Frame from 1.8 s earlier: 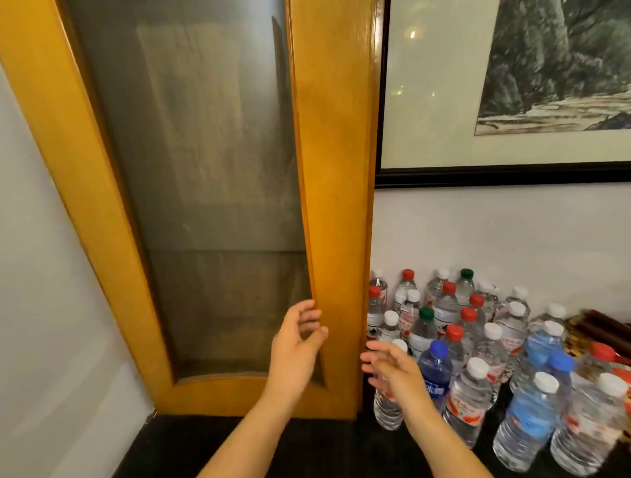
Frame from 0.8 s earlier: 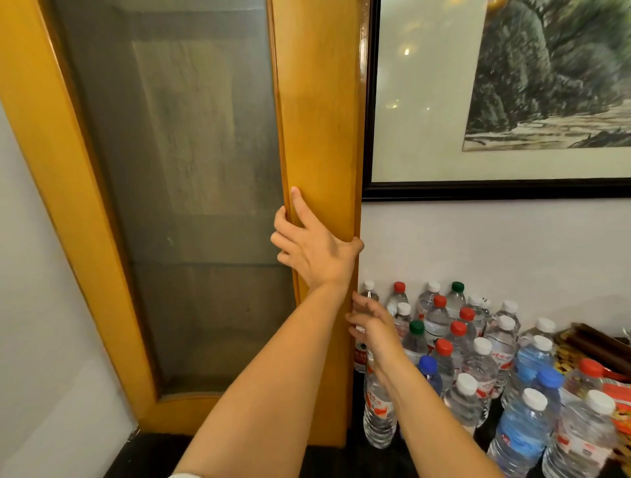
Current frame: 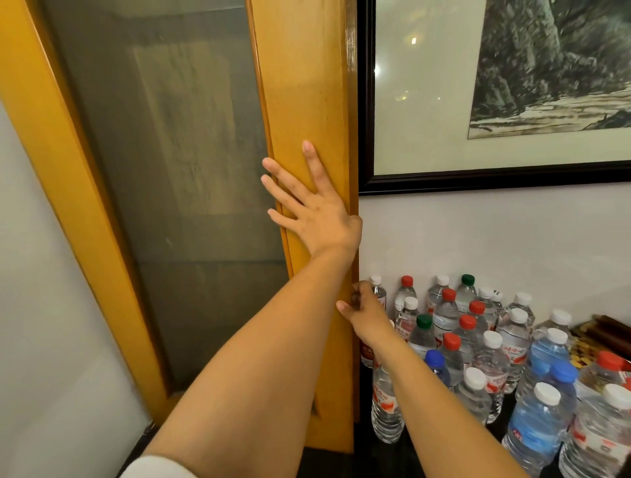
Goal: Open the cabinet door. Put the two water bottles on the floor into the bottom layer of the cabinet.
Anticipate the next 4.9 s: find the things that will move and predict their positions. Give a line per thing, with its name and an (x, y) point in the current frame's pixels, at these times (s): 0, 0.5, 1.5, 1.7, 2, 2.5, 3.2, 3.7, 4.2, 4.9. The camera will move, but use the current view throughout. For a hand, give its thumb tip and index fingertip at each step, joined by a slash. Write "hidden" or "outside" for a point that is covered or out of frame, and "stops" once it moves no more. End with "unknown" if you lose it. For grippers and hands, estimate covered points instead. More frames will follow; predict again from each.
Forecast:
wooden cabinet door with glass pane: (187, 187) (121, 235) outside outside outside outside outside stops
left hand: (354, 210)/(297, 146) (320, 278)/(213, 167) unknown
right hand: (335, 297)/(344, 283) (281, 406)/(305, 401) unknown

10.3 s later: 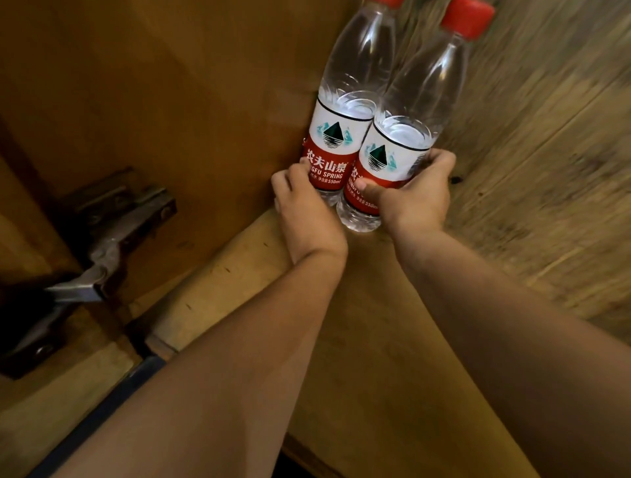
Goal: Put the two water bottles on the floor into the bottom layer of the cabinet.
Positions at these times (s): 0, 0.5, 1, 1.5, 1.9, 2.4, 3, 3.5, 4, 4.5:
red-capped Nongfu Spring bottle: (404, 130) (403, 128) (399, 133) (369, 159) stops
left hand: (319, 190)/(303, 161) (322, 200)/(300, 153) (328, 211)/(301, 151) (420, 324)/(444, 308) unknown
right hand: (357, 177)/(413, 153) (358, 173)/(412, 152) (344, 199)/(406, 178) (510, 373)/(502, 329) unknown

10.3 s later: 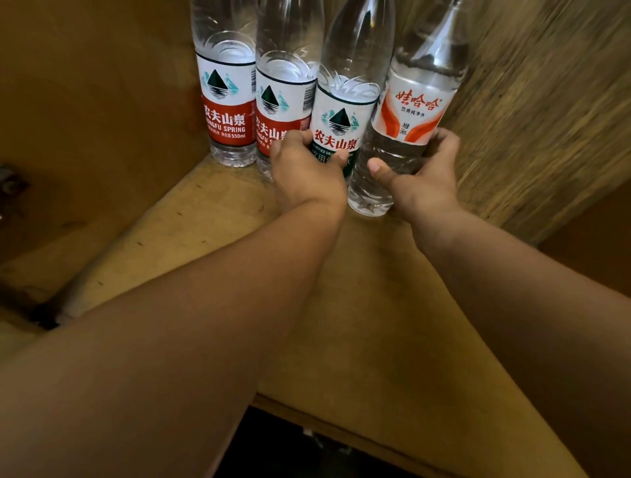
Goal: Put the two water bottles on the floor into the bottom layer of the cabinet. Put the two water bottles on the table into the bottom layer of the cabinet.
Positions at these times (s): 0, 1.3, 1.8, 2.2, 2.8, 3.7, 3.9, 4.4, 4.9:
white-capped Wahaha bottle: outside outside outside outside outside (474, 248) (472, 207) (462, 154) (450, 161)
white-capped Wahaha bottle: outside outside outside outside hidden (589, 329) (573, 291) (544, 218) (531, 188)

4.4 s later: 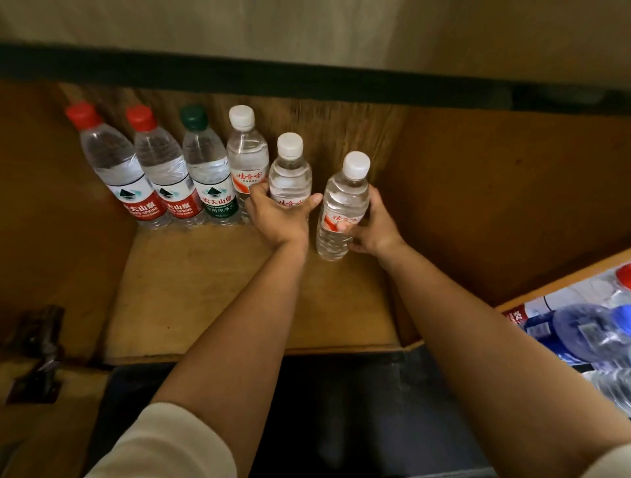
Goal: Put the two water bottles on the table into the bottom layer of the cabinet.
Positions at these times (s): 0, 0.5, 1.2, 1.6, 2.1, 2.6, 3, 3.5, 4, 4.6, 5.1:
white-capped Wahaha bottle: (290, 187) (292, 185) (292, 170) (289, 172) (289, 183) stops
white-capped Wahaha bottle: (342, 209) (331, 194) (328, 186) (327, 183) (326, 170) (328, 176) (333, 182) stops
blue-capped bottle with dark blue label: (577, 335) (577, 335) (577, 335) (577, 335) (577, 335) (577, 335) (577, 335) (577, 335) (577, 335) (572, 338) (570, 358)
left hand: (318, 193)/(277, 188) (294, 208)/(273, 201) (289, 194)/(290, 203) (290, 102)/(288, 85) (285, 123)/(290, 111) (339, 125)/(339, 109) (336, 139)/(349, 101) (375, 328)/(389, 326) (488, 417)/(495, 395) (592, 363)/(551, 293) (582, 382)/(554, 317)
right hand: (334, 220)/(352, 183) (324, 209)/(342, 173) (318, 189)/(342, 169) (318, 183)/(343, 166) (315, 167)/(341, 155) (314, 177)/(341, 163) (336, 206)/(364, 176) (440, 370)/(439, 354) outside outside outside

